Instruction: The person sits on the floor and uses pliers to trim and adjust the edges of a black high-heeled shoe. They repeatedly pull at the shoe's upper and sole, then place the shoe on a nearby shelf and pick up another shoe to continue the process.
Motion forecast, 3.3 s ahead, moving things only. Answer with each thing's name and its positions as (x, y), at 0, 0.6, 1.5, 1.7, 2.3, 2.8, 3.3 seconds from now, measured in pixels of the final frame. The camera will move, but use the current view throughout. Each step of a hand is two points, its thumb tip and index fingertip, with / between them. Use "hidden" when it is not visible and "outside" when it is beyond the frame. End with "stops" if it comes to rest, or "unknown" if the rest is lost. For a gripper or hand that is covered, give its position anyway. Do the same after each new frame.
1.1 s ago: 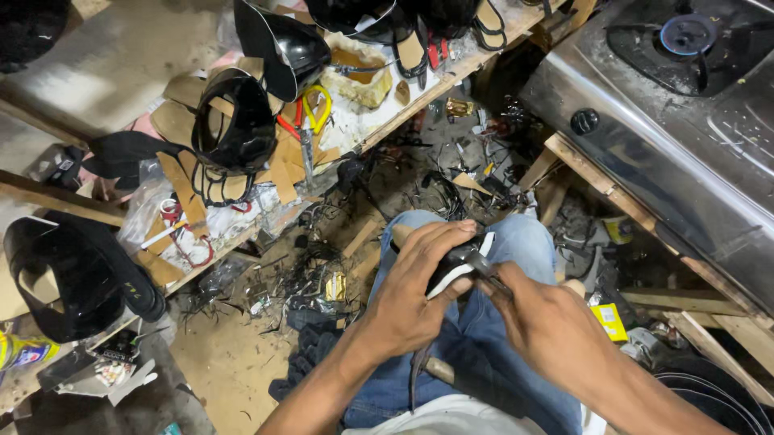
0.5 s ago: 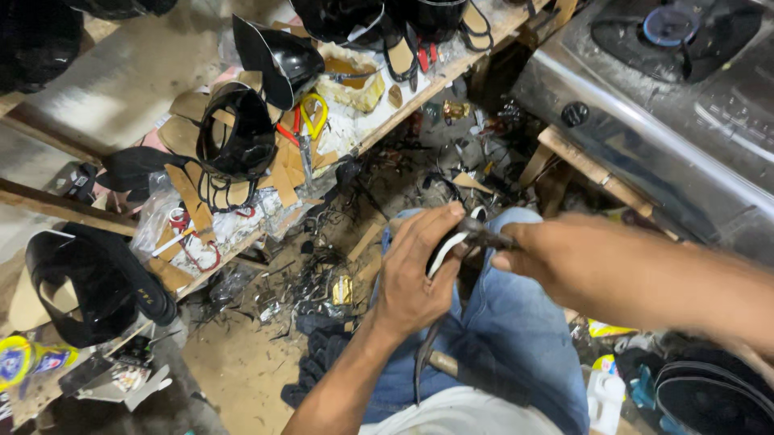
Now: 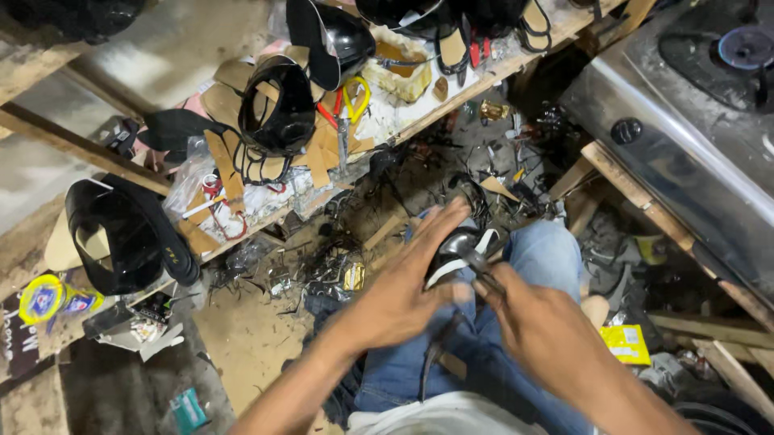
black shoe with tan sole: (455, 251) (447, 247) (449, 213) (448, 219) (444, 222) (436, 219) (425, 240)
metal pliers: (481, 267) (458, 262) (516, 363) (530, 388) hidden hidden hidden
cobbler's hammer: (450, 361) (450, 361) (459, 349) (582, 304) (531, 287) (467, 272) (430, 365)
left hand: (463, 295)/(459, 212) (446, 240)/(462, 222) (436, 166)/(430, 143) (435, 181)/(428, 154) (443, 213)/(433, 164) (427, 212)/(414, 169) (360, 208)/(376, 192)
right hand: (485, 297)/(488, 278) (476, 294)/(476, 277) (464, 354)/(465, 337) (553, 318)/(535, 292) (500, 265)/(491, 249) (472, 301)/(475, 287) (492, 316)/(502, 257)

